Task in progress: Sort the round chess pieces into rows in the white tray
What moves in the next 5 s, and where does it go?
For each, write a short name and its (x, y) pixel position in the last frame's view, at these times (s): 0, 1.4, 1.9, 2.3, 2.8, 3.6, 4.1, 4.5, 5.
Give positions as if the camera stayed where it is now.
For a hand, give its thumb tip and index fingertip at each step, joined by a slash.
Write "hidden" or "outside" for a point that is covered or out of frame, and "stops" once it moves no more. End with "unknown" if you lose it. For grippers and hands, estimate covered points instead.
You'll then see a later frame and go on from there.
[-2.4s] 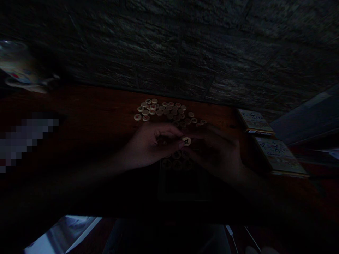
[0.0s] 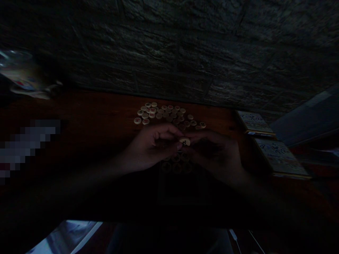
round wooden chess piece with black character: (184, 142) (182, 142) (185, 142) (188, 146) (198, 129) (209, 142) (216, 149) stops
left hand: (183, 146)/(184, 140) (184, 149)/(180, 142) (183, 143)/(181, 148) (186, 147)/(183, 150) (177, 130)/(178, 140) (174, 132)/(175, 141) (173, 135)/(174, 142) stops
right hand: (184, 152)/(184, 137) (188, 150)/(182, 141) (186, 152)/(183, 137) (186, 156)/(184, 142) (199, 139)/(198, 129) (207, 177)/(202, 167) (207, 174)/(197, 165) (210, 172)/(198, 168) (227, 128)/(223, 133)

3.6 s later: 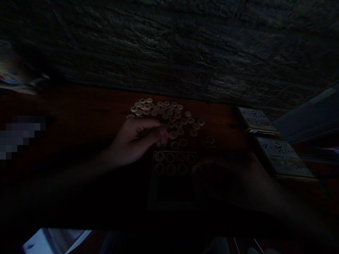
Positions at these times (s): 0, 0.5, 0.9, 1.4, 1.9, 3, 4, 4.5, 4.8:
round wooden chess piece with black character: (207, 141) (214, 149) (214, 149) (214, 149) (214, 149) hidden hidden hidden hidden
round wooden chess piece with red character: (206, 144) (206, 144) (206, 144) (206, 144) (206, 144) (194, 142) stops
left hand: (167, 130)/(168, 141) (167, 134)/(167, 142) (166, 133)/(167, 142) (166, 133)/(166, 142) (166, 134)/(165, 143) (165, 137)/(166, 137) (162, 129)/(164, 132) (157, 125)/(161, 125) (160, 130)/(163, 129)
right hand: (203, 180)/(198, 170) (204, 176)/(193, 166) (207, 174)/(193, 169) (227, 126)/(222, 131) (214, 138)/(209, 136) (208, 148)/(196, 142) (204, 157)/(183, 141) (209, 144)/(198, 136) (202, 150)/(191, 143)

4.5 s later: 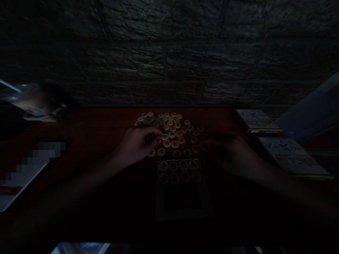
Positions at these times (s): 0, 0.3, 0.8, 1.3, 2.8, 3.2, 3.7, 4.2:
left hand: (160, 138)/(163, 136) (162, 142)/(166, 140) (162, 142)/(166, 142) (162, 141)/(166, 141) (161, 141)/(166, 141) (163, 142)/(167, 142) (167, 144)/(168, 142) (167, 147)/(170, 144)
right hand: (210, 150)/(198, 144) (205, 156)/(193, 151) (206, 152)/(196, 147) (208, 146)/(202, 141) (209, 151)/(197, 142) (208, 150)/(195, 141) (209, 147)/(199, 141) (210, 145)/(200, 140)

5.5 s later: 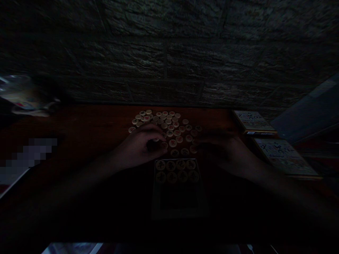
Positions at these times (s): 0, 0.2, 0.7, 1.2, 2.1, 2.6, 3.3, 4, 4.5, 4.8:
left hand: (165, 149)/(167, 143) (166, 152)/(166, 144) (161, 142)/(164, 142) (158, 138)/(162, 139) (155, 135)/(160, 134) (152, 133)/(157, 131) (155, 134)/(161, 133) (156, 135)/(162, 134) stops
right hand: (203, 150)/(193, 141) (203, 151)/(192, 144) (204, 150)/(193, 143) (209, 145)/(198, 140) (210, 143)/(200, 138) (209, 142)/(198, 138) (206, 149)/(195, 139) (206, 150)/(198, 146) (199, 183)/(188, 179) (194, 199)/(182, 196)

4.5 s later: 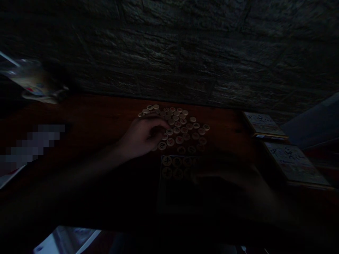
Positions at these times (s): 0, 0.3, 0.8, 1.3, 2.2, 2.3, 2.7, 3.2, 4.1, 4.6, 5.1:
left hand: (162, 131)/(170, 130) (163, 132)/(171, 131) (165, 134)/(173, 133) (164, 133)/(173, 133) (164, 133)/(173, 132) (164, 133)/(173, 132) (164, 133)/(173, 132) (164, 132)/(171, 130) (148, 117)/(152, 115) (152, 120)/(158, 119) (145, 114)/(153, 114)
right hand: (207, 182)/(196, 178) (201, 198)/(189, 194) (183, 198)/(164, 197) (184, 193)/(163, 198) (179, 188)/(166, 183) (180, 187)/(166, 182) (176, 194)/(168, 197) (175, 191)/(173, 198) (207, 136)/(195, 130) (209, 138)/(198, 134) (209, 134)/(201, 132)

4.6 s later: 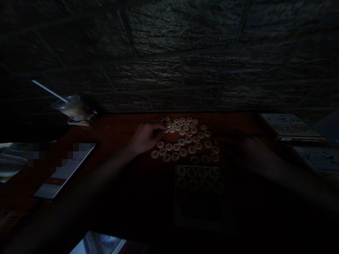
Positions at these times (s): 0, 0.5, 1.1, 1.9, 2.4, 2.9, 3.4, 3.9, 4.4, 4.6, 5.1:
left hand: (164, 133)/(169, 131) (157, 127)/(164, 127) (161, 129)/(164, 128) (161, 141)/(169, 135) (167, 136)/(167, 139) (165, 130)/(168, 132) (174, 134)/(180, 132) (174, 135)/(179, 134) (173, 132)/(177, 133) (172, 130)/(176, 132) (176, 133)/(182, 130)
right hand: (223, 146)/(210, 142) (222, 142)/(213, 141) (221, 141)/(216, 140) (227, 140)/(218, 137) (226, 140)/(218, 137) (227, 139)/(219, 136) (204, 131)/(200, 133) unknown

